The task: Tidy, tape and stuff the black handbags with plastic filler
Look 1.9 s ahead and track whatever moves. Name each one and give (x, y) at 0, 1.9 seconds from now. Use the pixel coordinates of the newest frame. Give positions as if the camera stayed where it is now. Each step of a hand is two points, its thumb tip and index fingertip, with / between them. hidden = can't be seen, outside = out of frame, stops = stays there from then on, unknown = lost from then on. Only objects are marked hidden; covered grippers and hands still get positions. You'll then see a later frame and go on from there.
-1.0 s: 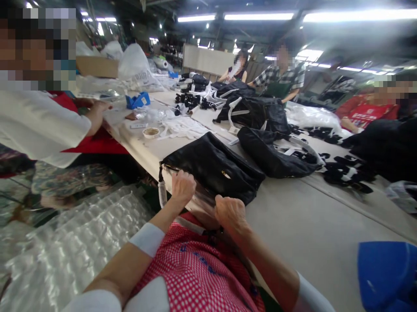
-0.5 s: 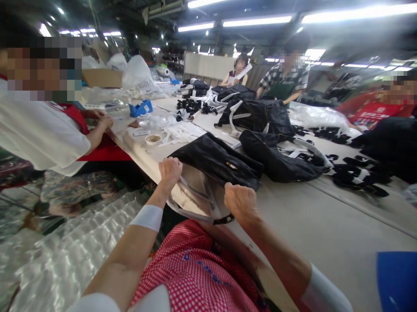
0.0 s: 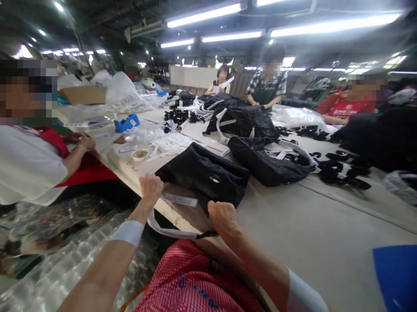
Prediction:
right hand: (214, 204)/(212, 207) (292, 107)/(290, 111)

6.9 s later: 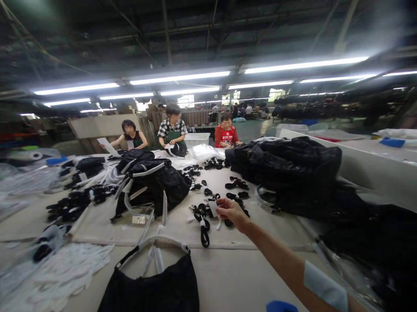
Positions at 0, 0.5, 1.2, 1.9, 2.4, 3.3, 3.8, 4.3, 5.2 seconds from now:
black handbag with white-wrapped handle: (153, 290) (153, 290) outside outside (121, 302) (133, 282) (127, 291) (121, 300) (120, 293)
small white wrapping paper piece: (214, 208) (229, 208) (212, 254) outside outside outside outside outside outside
right hand: (213, 210)/(216, 203) (229, 209)/(231, 203) (208, 256)/(212, 250) outside outside outside unknown

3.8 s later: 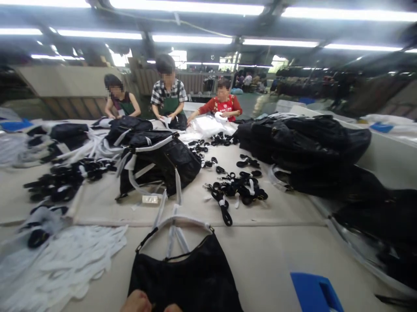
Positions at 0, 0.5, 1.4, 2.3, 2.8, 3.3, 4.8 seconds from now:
black handbag with white-wrapped handle: (178, 302) outside (165, 301) (174, 272) (176, 270) (178, 268) (180, 266)
small white wrapping paper piece: outside outside outside outside outside outside (155, 309)

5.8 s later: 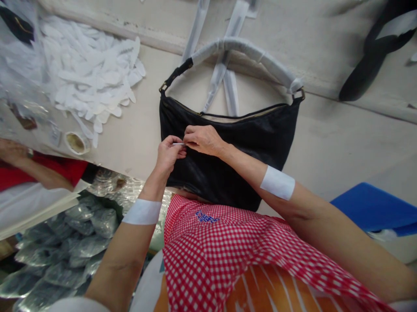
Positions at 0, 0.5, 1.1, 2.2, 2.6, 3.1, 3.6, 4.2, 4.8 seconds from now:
black handbag with white-wrapped handle: (227, 156) (224, 155) (224, 153) (224, 153) (223, 153) (221, 155) (221, 155) (199, 150) (201, 146)
small white wrapping paper piece: (179, 145) (179, 146) (180, 148) (183, 144) (183, 143) (188, 144) (185, 145) hidden hidden
right hand: (186, 142)/(185, 146) (185, 145)/(188, 148) (184, 146)/(185, 147) (185, 145)/(185, 145) (187, 144)/(185, 146) (189, 144)/(184, 144) (187, 143)/(185, 143) (183, 138)/(184, 136) (184, 135)/(184, 136)

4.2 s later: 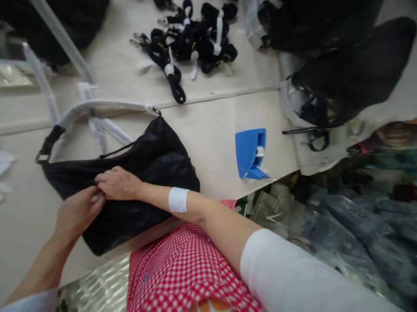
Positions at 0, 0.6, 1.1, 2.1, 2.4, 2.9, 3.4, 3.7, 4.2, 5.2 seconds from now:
black handbag with white-wrapped handle: (127, 191) (125, 186) (121, 191) (139, 188) (140, 189) (143, 189) (142, 189) (139, 190) (138, 189) (144, 184)
short strip of clear tape: hidden hidden (265, 170) (162, 204) (104, 193) hidden hidden hidden hidden hidden
left hand: (102, 192)/(100, 198) (100, 192)/(100, 195) (97, 191)/(95, 203) (99, 196)/(103, 199) (100, 197)/(107, 196) (103, 193)/(110, 193) (103, 195)/(110, 194) (99, 198)/(103, 202) (103, 204)/(107, 205) (101, 195)/(103, 199)
right hand: (99, 191)/(102, 189) (98, 188)/(101, 189) (271, 164)/(266, 162) (164, 207)/(168, 208) (110, 192)/(112, 196) (107, 191)/(111, 191) (106, 192)/(112, 190) (103, 187)/(92, 182) (90, 191)/(80, 200) (104, 208)/(105, 203)

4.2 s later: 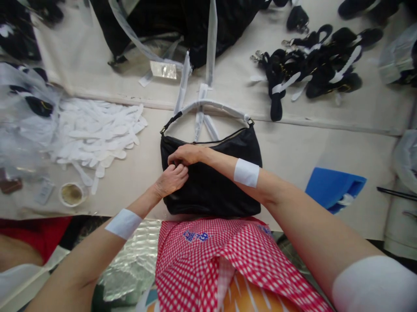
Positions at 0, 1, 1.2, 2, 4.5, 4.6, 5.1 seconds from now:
left hand: (186, 176)/(184, 177) (184, 168)/(184, 171) (187, 165)/(186, 167) (185, 167)/(185, 167) (184, 163)/(185, 167) (190, 162)/(192, 163) unknown
right hand: (180, 162)/(173, 166) (187, 179)/(185, 176) (180, 179)/(181, 169) (191, 162)/(192, 165) (184, 168)/(185, 170) (184, 166)/(184, 167) (183, 171)/(182, 173)

